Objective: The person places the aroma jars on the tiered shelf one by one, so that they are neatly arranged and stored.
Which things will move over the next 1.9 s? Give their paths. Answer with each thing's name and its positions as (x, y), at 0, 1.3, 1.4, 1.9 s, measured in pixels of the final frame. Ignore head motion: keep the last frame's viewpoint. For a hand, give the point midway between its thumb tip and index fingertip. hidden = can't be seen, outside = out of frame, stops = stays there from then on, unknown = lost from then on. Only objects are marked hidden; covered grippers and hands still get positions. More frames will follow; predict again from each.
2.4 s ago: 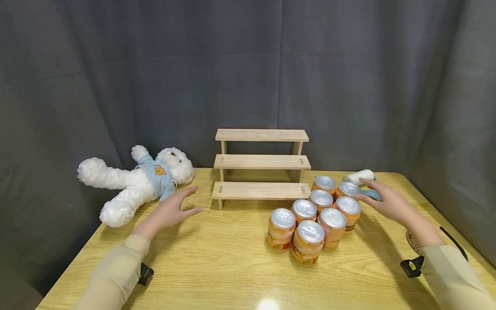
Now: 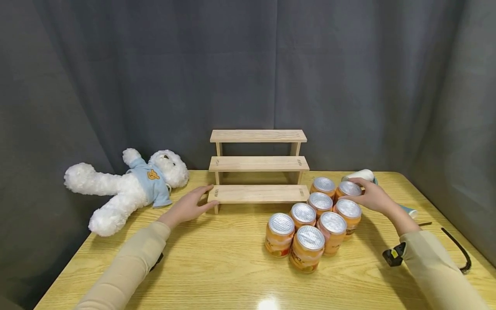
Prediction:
orange aroma jar with silver lid: (348, 194) (344, 163) (340, 158) (305, 141)
right hand: (340, 187) (344, 151) (339, 146) (305, 129)

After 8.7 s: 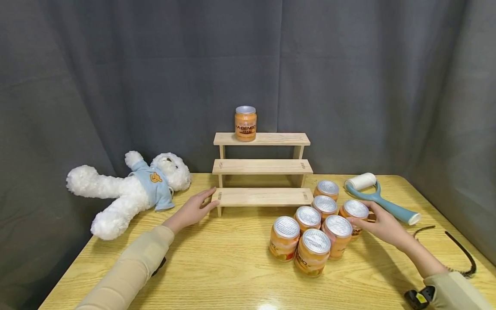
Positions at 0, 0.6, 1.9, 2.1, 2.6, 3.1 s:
orange aroma jar with silver lid: (353, 219) (357, 208) (317, 153) (310, 146) (295, 134) (283, 130)
right hand: (349, 207) (355, 196) (318, 142) (312, 136) (296, 123) (284, 119)

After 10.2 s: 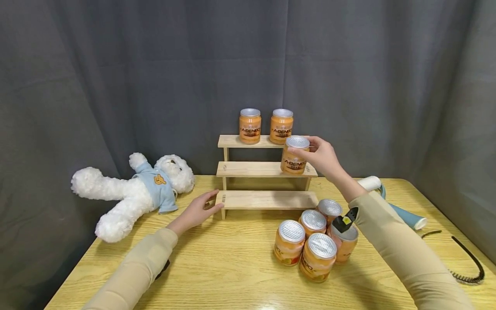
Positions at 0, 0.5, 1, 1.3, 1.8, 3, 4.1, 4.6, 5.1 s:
orange aroma jar with silver lid: (295, 155) (266, 151) (249, 156) (243, 155) (239, 155) stops
right hand: (295, 144) (266, 141) (250, 148) (241, 147) (237, 147) (248, 146) (306, 176) (319, 195) (328, 197)

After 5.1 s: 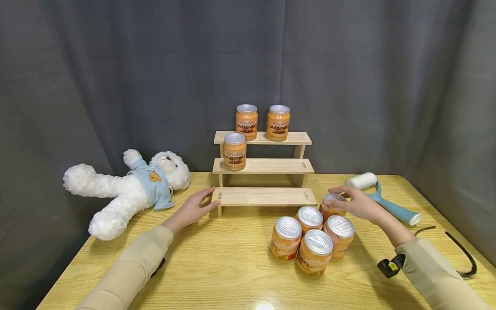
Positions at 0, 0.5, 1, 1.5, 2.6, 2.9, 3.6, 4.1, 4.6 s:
orange aroma jar with silver lid: (332, 208) (336, 208) (337, 208) (340, 203) (308, 163) (291, 157) (271, 157) (267, 154) (266, 153)
right hand: (324, 194) (330, 192) (333, 197) (336, 189) (308, 150) (290, 144) (269, 144) (266, 143) (264, 142)

